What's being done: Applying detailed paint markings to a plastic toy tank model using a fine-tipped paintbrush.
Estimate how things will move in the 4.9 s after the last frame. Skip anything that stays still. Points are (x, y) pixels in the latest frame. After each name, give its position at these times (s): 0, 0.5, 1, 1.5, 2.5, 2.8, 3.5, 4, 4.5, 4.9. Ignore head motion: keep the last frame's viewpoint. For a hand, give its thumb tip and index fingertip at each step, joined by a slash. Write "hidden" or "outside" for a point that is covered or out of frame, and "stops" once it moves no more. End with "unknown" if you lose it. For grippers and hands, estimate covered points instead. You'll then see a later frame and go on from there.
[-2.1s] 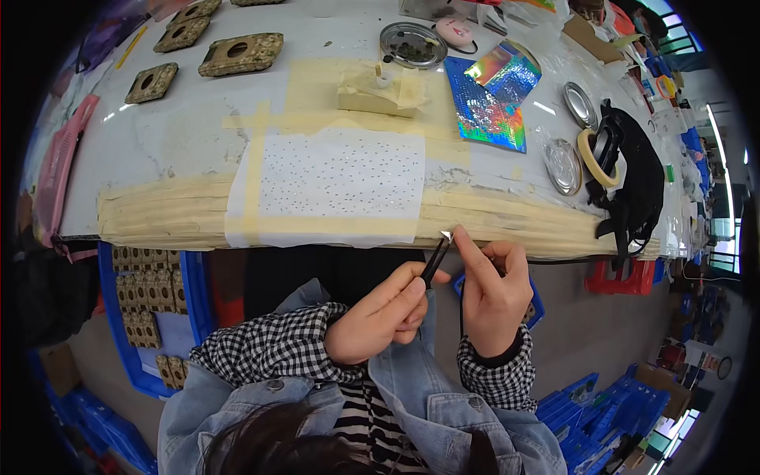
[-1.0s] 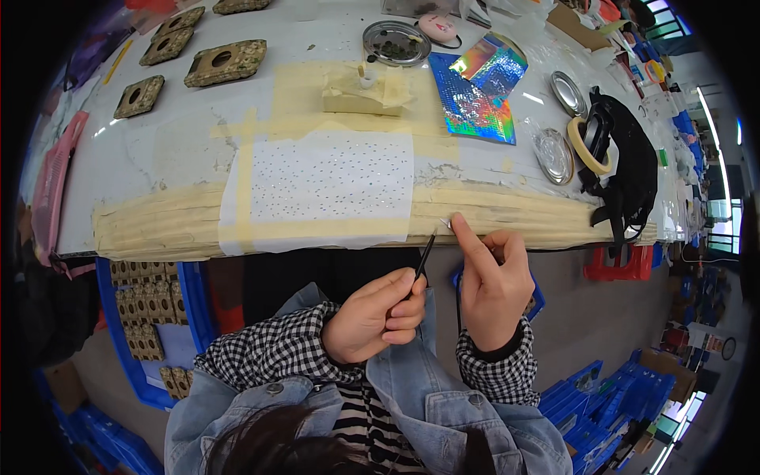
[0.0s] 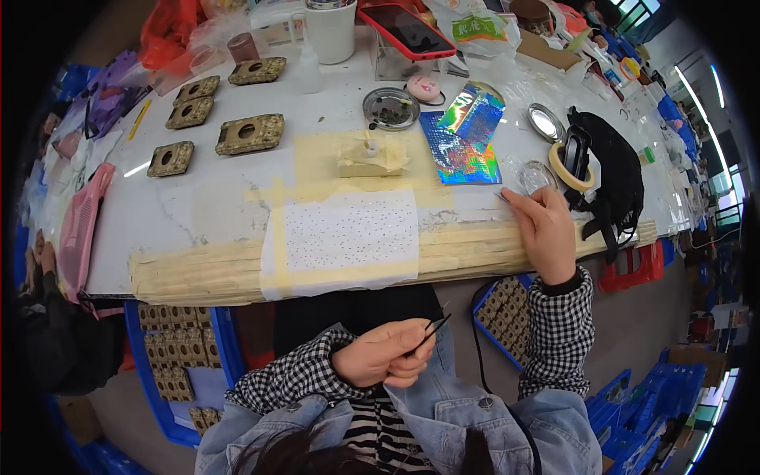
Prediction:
black tweezers: (425, 337) (424, 316) (420, 304) (394, 303) (347, 291) (344, 295) (264, 263) (328, 245) (509, 169) (523, 115)
left hand: (418, 323)/(416, 357) (412, 325)/(423, 342) (404, 308)/(418, 335) (373, 308)/(386, 337) (330, 289)/(355, 327) (331, 288)/(355, 327) (245, 263)/(281, 269) (325, 246)/(363, 251) (243, 216)/(228, 155) (242, 161)/(240, 114)
right hand: (521, 208)/(513, 190) (434, 306)/(446, 287) (427, 273)/(454, 274) (468, 18)/(460, 36) (416, 10)/(416, 3) (398, 31)/outside (400, 20)/outside (340, 307)/(325, 300) (558, 269)/(513, 168) (577, 149)/(507, 93)

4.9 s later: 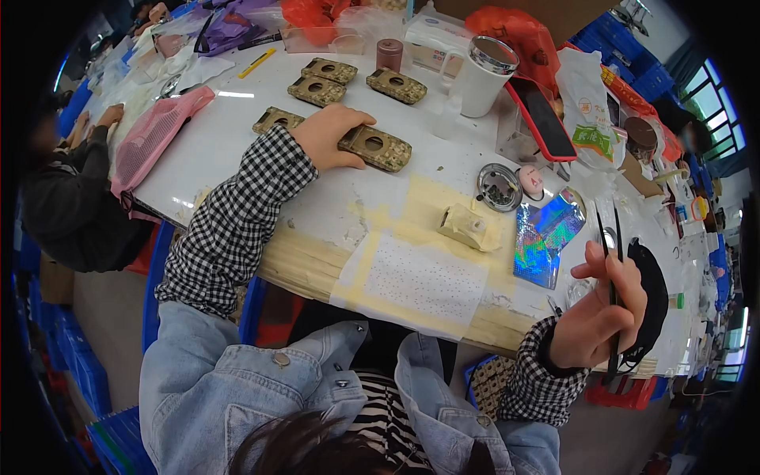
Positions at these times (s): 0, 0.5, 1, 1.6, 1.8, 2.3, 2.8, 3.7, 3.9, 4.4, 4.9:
black tweezers: (613, 285) (598, 250) (595, 249) (594, 251) (593, 251) (589, 248) (589, 252) (536, 205) (540, 198) (527, 205) (501, 229)
camouflage toy tank hull: (375, 147) (372, 180) (260, 169) (268, 145) (270, 143) (245, 149) (230, 143) stops
camouflage toy tank hull: (277, 122) (277, 122) (277, 122) (277, 122) (292, 117) (265, 121) (251, 119) stops
camouflage toy tank hull: (317, 90) (317, 90) (317, 90) (317, 90) (317, 90) (317, 90) (322, 91) (464, 175) (478, 177) (457, 170) (438, 165)
left hand: (356, 164)/(372, 120) (342, 206)/(385, 167) (244, 189)/(262, 147) (249, 157)/(277, 120) (249, 152)/(279, 112) (227, 148)/(266, 111) (326, 113)/(308, 86) (426, 216)/(462, 175) (451, 228)/(463, 122) (448, 172)/(454, 156) (436, 174)/(433, 159)
right hand: (630, 328)/(610, 259) (613, 239)/(589, 225) (609, 253)/(587, 238) (606, 253)/(584, 238) (605, 253)/(582, 239) (600, 252)/(577, 238) (607, 256)/(579, 217) (493, 188)/(519, 182) (496, 182)/(524, 180) (486, 185)/(509, 179) (453, 224)/(481, 219)

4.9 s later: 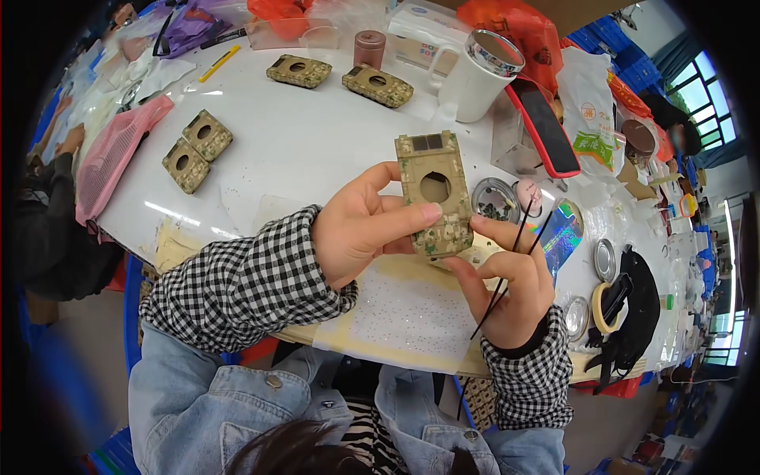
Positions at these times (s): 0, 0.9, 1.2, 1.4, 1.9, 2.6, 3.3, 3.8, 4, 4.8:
black tweezers: (508, 271) (515, 273) (514, 273) (515, 273) (516, 276) (505, 283) (502, 285) (550, 283) stops
camouflage toy tank hull: (435, 194) (437, 194) (434, 194) (436, 191) (434, 196) (428, 199) (422, 198) (415, 190) (410, 184) (418, 192)
left hand: (433, 207)/(425, 180) (439, 218)/(427, 173) (431, 214)/(393, 120) (435, 215)/(398, 109) (447, 276)/(400, 101) (446, 270)/(447, 139) (439, 268)/(450, 205) (428, 257)/(440, 195) (428, 249)/(435, 187) (430, 262)/(438, 194)
right hand: (452, 262)/(487, 262) (459, 265)/(494, 270) (457, 261)/(492, 266) (458, 260)/(493, 265) (458, 267)/(494, 269) (466, 271)/(480, 271) (470, 273)/(473, 263) (505, 276)/(523, 265) (523, 247)/(531, 236) (514, 255)/(527, 246)

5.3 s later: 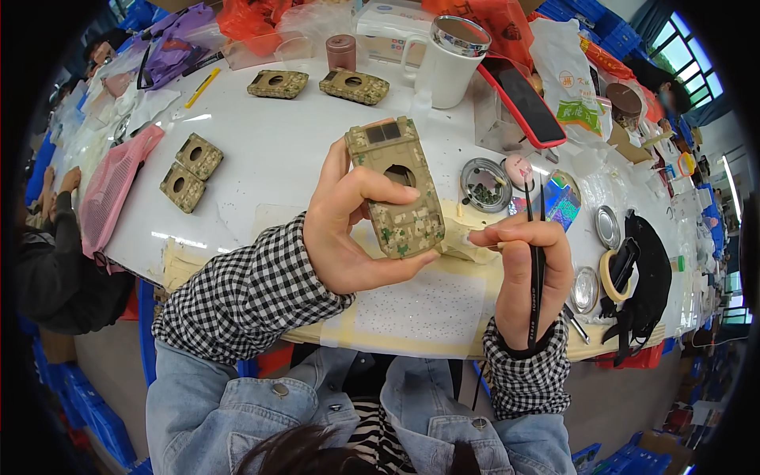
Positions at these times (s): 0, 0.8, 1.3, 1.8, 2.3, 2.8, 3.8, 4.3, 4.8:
black tweezers: (536, 264) (512, 248) (509, 248) (509, 252) (509, 250) (530, 252) (498, 246) (488, 247) (529, 260)
camouflage toy tank hull: (397, 188) (397, 182) (389, 172) (388, 169) (379, 148) (393, 157) (422, 205) (415, 215) (412, 192)
small thin applicator stick: (488, 246) (482, 213) (479, 215) (478, 213) (472, 215) (472, 233) stops
left hand: (421, 258)/(415, 189) (421, 250)/(408, 174) (352, 165)/(411, 147) (342, 137)/(408, 145) (314, 116)/(410, 150) (321, 117)/(436, 165) (417, 214)/(434, 230) (389, 177)/(434, 183) (391, 177)/(405, 164)
right hand: (506, 242)/(503, 234) (490, 220)/(502, 217) (489, 224)/(501, 220) (490, 225)/(498, 223) (487, 227)/(494, 223) (486, 232)/(512, 199) (450, 224)/(453, 191) (451, 233)/(451, 192) (503, 230)/(507, 213)

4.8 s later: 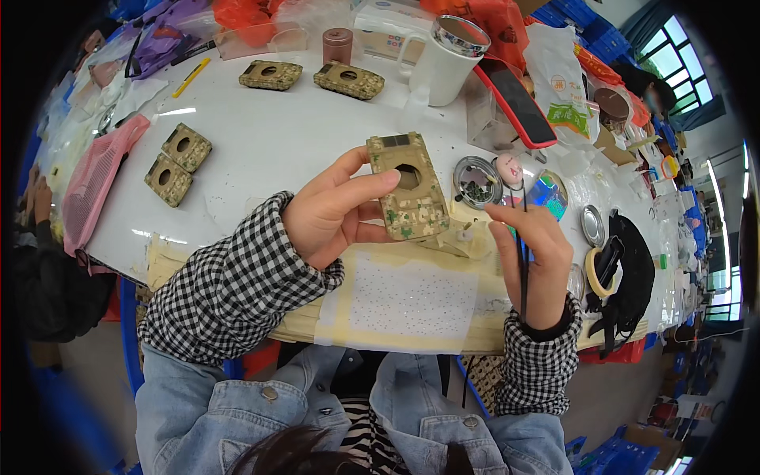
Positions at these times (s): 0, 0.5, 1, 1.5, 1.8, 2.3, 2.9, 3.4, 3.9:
black tweezers: (522, 255) (514, 257) (510, 259) (504, 257) (505, 256) (548, 265) (516, 312) (516, 309) (503, 304)
camouflage toy tank hull: (407, 186) (404, 189) (417, 206) (422, 207) (422, 207) (416, 200) (406, 190) (404, 193) (401, 194)
left hand: (388, 170)/(400, 159) (386, 168)/(399, 159) (405, 186)/(411, 170) (414, 190)/(415, 176) (417, 189)/(415, 176) (412, 186)/(403, 170) (402, 176)/(400, 157) (398, 178)/(403, 159) (387, 174)/(399, 161)
right hand: (497, 226)/(501, 209) (488, 232)/(499, 222) (467, 238)/(476, 223) (457, 235)/(467, 226) (459, 233)/(468, 226) (527, 229)/(526, 223) (506, 314)/(520, 258) (495, 308)/(493, 295) (477, 300)/(480, 298)

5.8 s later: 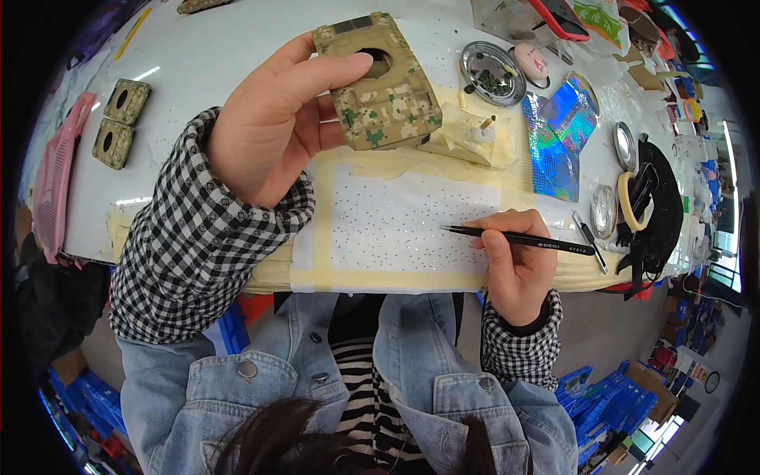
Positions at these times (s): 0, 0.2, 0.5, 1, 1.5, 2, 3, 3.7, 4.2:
black tweezers: (520, 237) (521, 237) (521, 238) (521, 238) (521, 238) (522, 238) (524, 238) (555, 231) (599, 124)
camouflage toy tank hull: hidden hidden (379, 81) (379, 82) (380, 82) (381, 83) hidden (389, 83) (401, 90)
right hand: (483, 232)/(487, 228) (484, 232)/(487, 228) (484, 232)/(488, 228) (485, 232)/(487, 228) (485, 231)/(489, 229) (485, 231)/(490, 227) (491, 231)/(491, 228) (527, 224)/(526, 219) (514, 115)/(516, 95)

